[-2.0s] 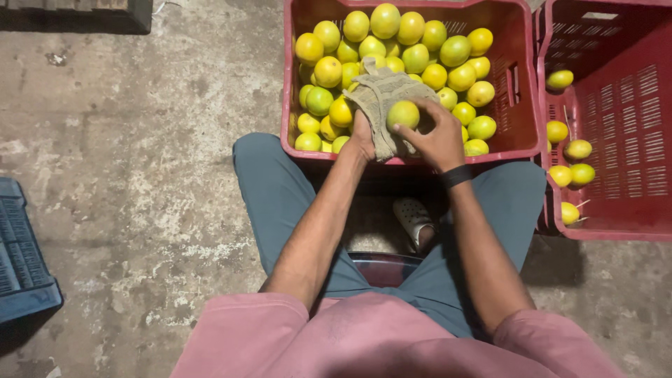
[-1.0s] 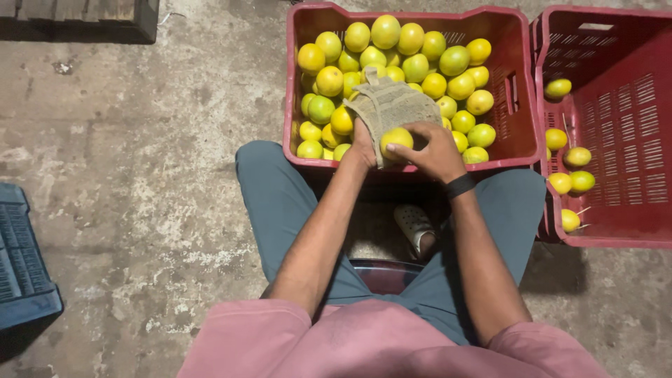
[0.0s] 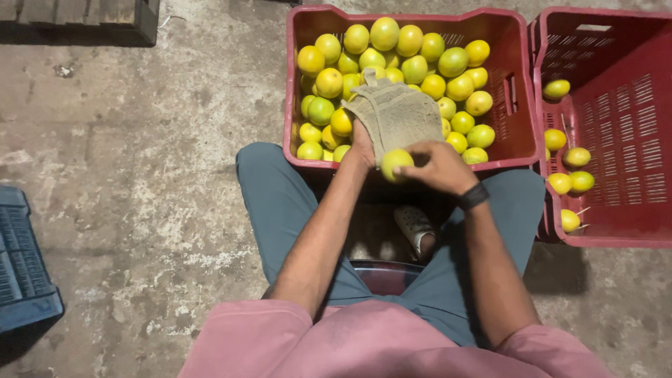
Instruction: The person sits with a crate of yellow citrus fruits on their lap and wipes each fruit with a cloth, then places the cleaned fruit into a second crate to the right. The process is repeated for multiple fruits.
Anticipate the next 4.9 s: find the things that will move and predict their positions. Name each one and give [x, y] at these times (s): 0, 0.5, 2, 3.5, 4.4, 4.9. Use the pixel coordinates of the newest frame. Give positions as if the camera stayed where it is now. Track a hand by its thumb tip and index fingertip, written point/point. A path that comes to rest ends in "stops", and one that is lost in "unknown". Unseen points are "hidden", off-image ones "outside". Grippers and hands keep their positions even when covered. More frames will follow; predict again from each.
yellow citrus fruit: [397, 165] [581, 125] [575, 115] stops
yellow-green citrus fruit: [481, 136] [481, 136] [436, 118] [397, 131] stops
right hand: [398, 173]/[404, 154] [609, 130]/[573, 127] [443, 129]/[444, 107] [400, 129]/[411, 114] [466, 184]/[475, 168] [454, 196]/[468, 177]

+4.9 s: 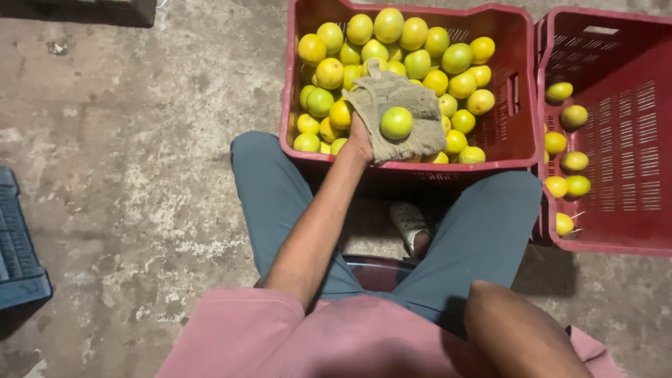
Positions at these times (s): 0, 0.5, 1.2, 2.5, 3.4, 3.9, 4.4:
beige cloth: [397, 107] [392, 105] [383, 101] stops
right hand: [451, 185]/[466, 166] [432, 181]/[451, 155] [391, 142]/[395, 112] [383, 131]/[400, 110] [383, 148]/[396, 118] [389, 127]/[401, 99] [392, 132]/[415, 98]

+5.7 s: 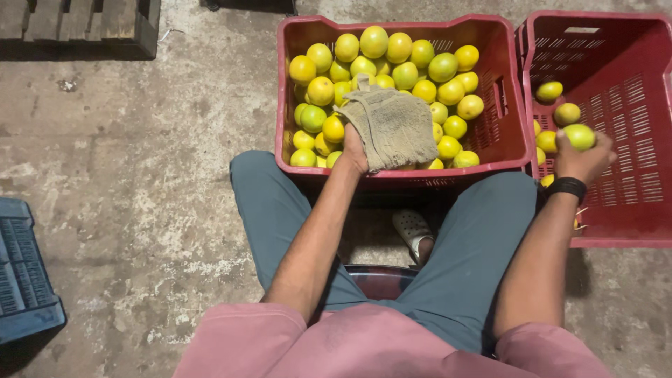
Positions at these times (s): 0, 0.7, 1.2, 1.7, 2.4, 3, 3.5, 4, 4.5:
beige cloth: [391, 128] [391, 127] [392, 124] [382, 110] [380, 109] [381, 111] [375, 110] stops
yellow-green citrus fruit: [443, 67] [443, 67] [429, 66] [388, 125] [387, 125] [386, 139] [393, 116] [385, 130] [378, 119]
right hand: [559, 137]/[593, 134] [455, 80]/[463, 55] [422, 79]/[431, 56] [386, 151]/[389, 118] [386, 142]/[396, 115] [388, 144]/[397, 130] [390, 125]/[408, 99] [377, 148]/[394, 105] [379, 124]/[388, 108]

